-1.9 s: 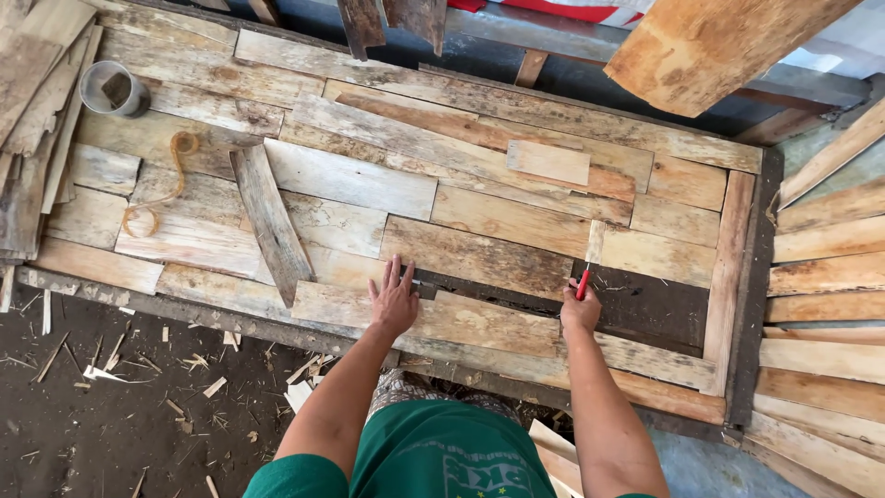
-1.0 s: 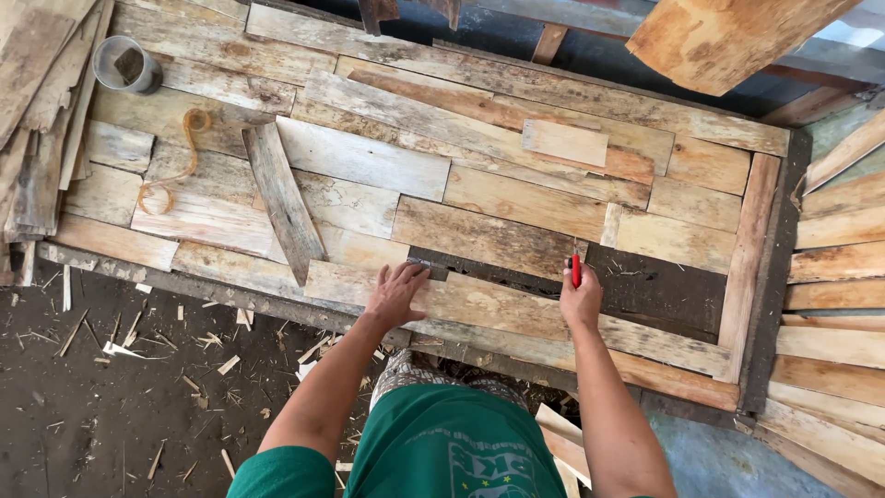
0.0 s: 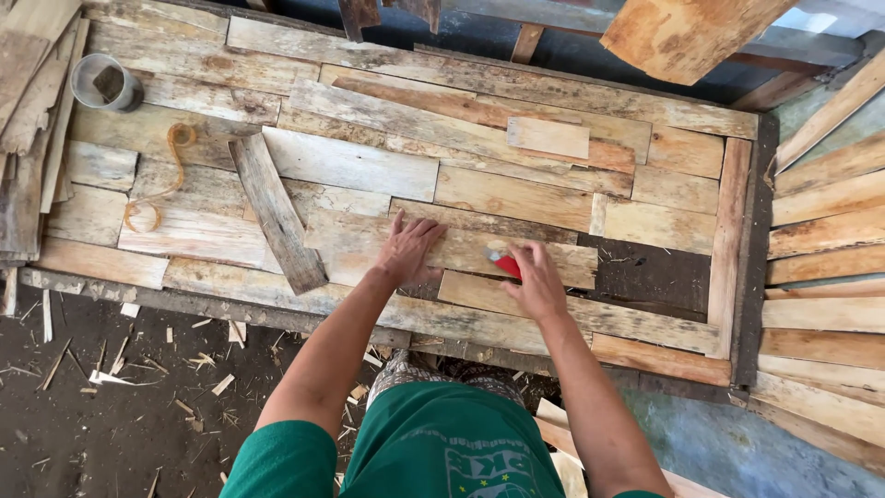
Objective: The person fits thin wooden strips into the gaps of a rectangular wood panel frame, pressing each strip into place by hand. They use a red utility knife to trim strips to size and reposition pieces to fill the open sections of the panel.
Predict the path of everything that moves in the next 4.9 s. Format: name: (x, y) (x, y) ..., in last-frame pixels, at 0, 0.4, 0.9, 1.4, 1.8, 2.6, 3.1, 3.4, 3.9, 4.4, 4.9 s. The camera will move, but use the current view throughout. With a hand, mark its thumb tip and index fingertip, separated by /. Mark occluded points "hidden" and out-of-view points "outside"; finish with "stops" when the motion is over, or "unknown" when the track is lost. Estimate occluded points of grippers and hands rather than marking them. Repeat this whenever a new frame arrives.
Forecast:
red utility knife: (507, 264) (512, 254) (513, 239) (490, 239) (501, 230) (512, 297) (524, 285) (514, 266) (499, 206) (477, 218) (494, 237)
speckled wood strip with ragged end: (451, 246) (436, 228) (461, 230) (463, 224) (478, 218) (473, 219) (473, 219) (473, 219) (473, 219) (474, 215) (482, 248)
long tan wood strip with dark spots: (579, 314) (579, 314) (579, 314) (579, 314) (579, 314) (576, 317) (565, 286) (550, 265) (541, 184) stops
left hand: (442, 274)/(443, 224) (435, 237)/(437, 226) (418, 215)/(426, 209) (424, 203)/(432, 196) (428, 240)/(430, 234) (450, 286)/(439, 277) (414, 254)/(416, 258) (402, 228)/(406, 228) (418, 252)/(419, 251) (421, 263)/(422, 259) (419, 238)/(421, 212)
right hand: (500, 287)/(511, 245) (522, 263)/(521, 249) (525, 248)/(521, 220) (490, 254)/(507, 205) (498, 250)/(515, 200) (506, 312)/(519, 286) (510, 301)/(533, 254) (515, 278)/(524, 236) (492, 220)/(502, 193) (477, 243)/(484, 193) (489, 266)/(489, 222)

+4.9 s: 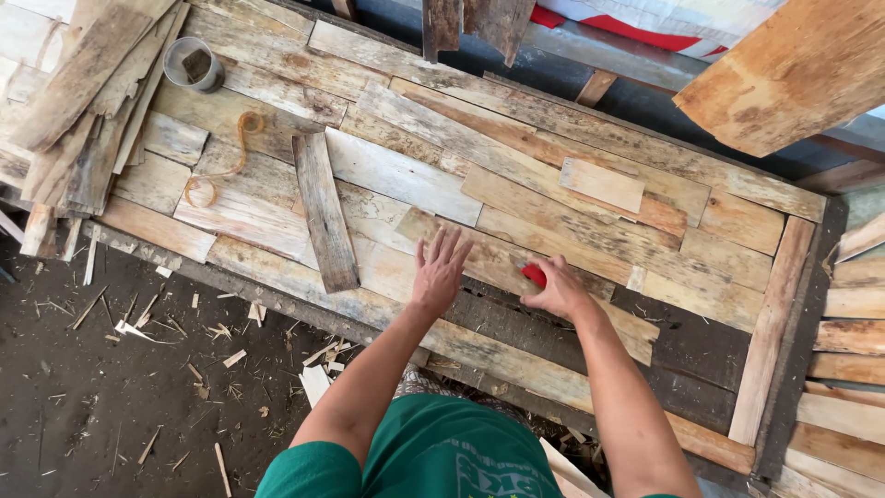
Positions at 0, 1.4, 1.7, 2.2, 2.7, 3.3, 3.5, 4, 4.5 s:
red utility knife: (534, 275) (538, 340) (534, 334) (532, 333) (531, 337) stops
speckled wood strip with ragged end: (520, 285) (557, 341) (555, 341) stops
left hand: (460, 261)/(468, 237) (488, 336)/(496, 307) (477, 332)/(490, 304) (475, 332)/(488, 305) (480, 348)/(489, 310) stops
right hand: (523, 304)/(531, 259) (534, 358)/(547, 313) (532, 356)/(543, 311) (529, 356)/(540, 311) (527, 361)/(539, 316) stops

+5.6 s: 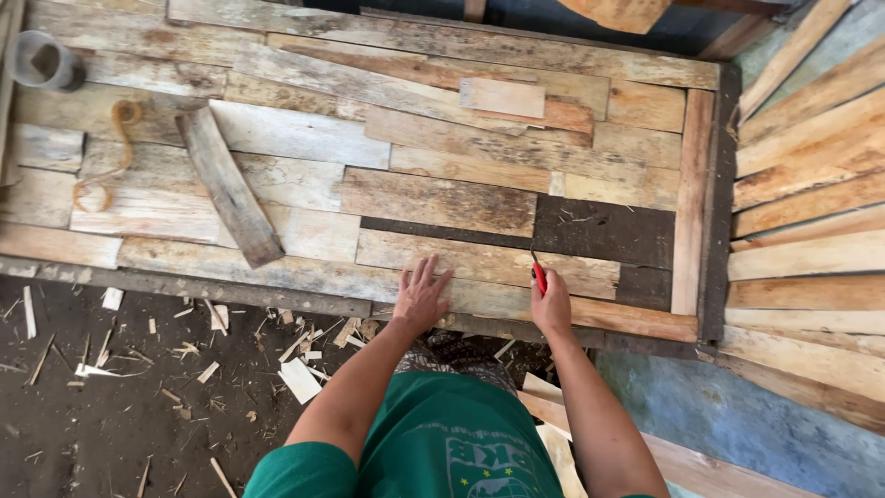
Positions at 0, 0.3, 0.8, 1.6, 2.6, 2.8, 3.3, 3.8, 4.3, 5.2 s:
red utility knife: (539, 275) (527, 275) (525, 289) (587, 286) (579, 279) (578, 279) (576, 296) (568, 301) (602, 299) (608, 289)
left hand: (447, 304)/(449, 267) (442, 303)/(444, 267) (439, 303)/(443, 268) (440, 305)/(438, 267) (538, 302)/(534, 268) (549, 299)/(551, 269) (549, 297)/(550, 268) (547, 295)/(548, 265) (541, 291)/(550, 265) (536, 288)/(547, 261)
right hand: (532, 279)/(541, 270) (522, 282)/(531, 265) (526, 297)/(533, 280) (582, 287)/(590, 278) (568, 288)/(588, 275) (569, 288)/(587, 275) (566, 297)/(582, 288) (555, 305)/(572, 295) (589, 292)/(599, 291) (597, 291)/(610, 284)

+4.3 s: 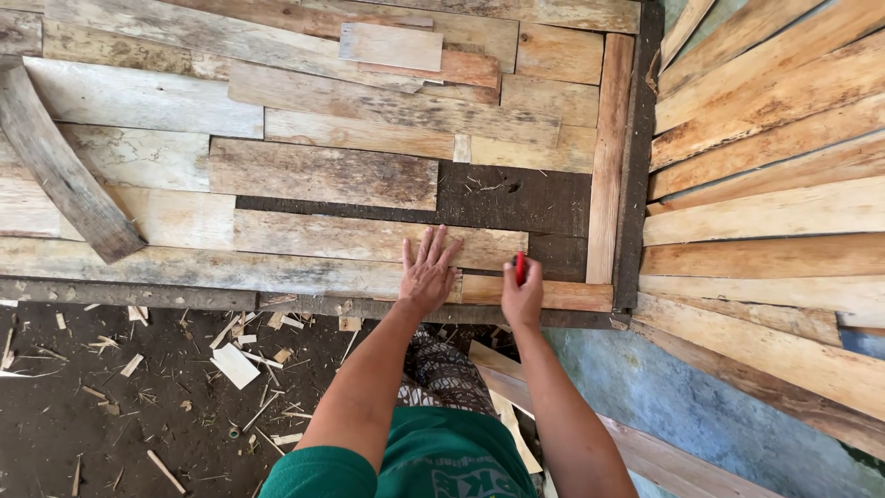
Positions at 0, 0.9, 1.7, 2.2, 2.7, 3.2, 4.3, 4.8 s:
red utility knife: (520, 268) (528, 256) (527, 253) (531, 256) (511, 261) (497, 273) (479, 255) (479, 253)
right hand: (505, 263)/(517, 260) (516, 260)/(529, 250) (517, 259)/(531, 250) (518, 259)/(531, 252) (503, 270)/(505, 264) (490, 287)/(495, 267) (477, 278)/(488, 243) (475, 278)/(488, 242)

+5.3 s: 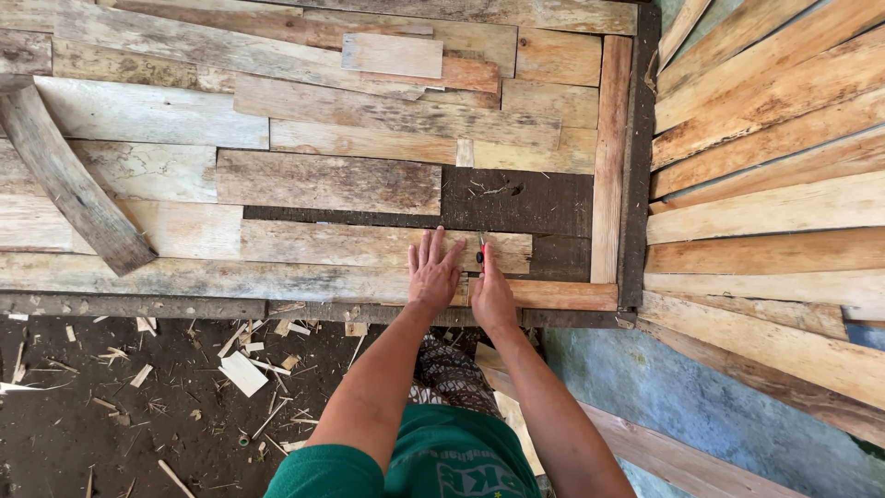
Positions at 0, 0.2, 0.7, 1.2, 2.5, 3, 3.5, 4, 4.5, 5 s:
red utility knife: (483, 253) (480, 253) (478, 254) (477, 254) (479, 269) (478, 277) (477, 293) (483, 263) (478, 254) (478, 253)
right hand: (481, 278)/(492, 242) (478, 277)/(491, 239) (475, 281)/(489, 240) (474, 280)/(490, 240) (476, 293)/(490, 254) (474, 305)/(488, 264) (473, 317)/(488, 278) (482, 286)/(492, 249) (478, 275)/(488, 237) (477, 275)/(488, 237)

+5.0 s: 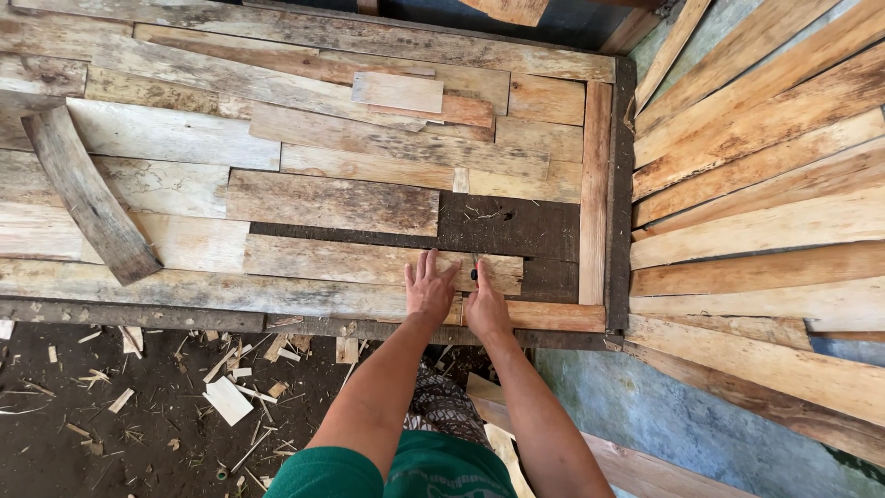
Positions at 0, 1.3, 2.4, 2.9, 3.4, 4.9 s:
red utility knife: (476, 273) (474, 273) (477, 314) (476, 274) (477, 273) (479, 297)
right hand: (474, 293)/(485, 258) (472, 292)/(484, 259) (478, 335)/(486, 302) (475, 294)/(487, 258) (474, 292)/(486, 257) (478, 318)/(489, 283)

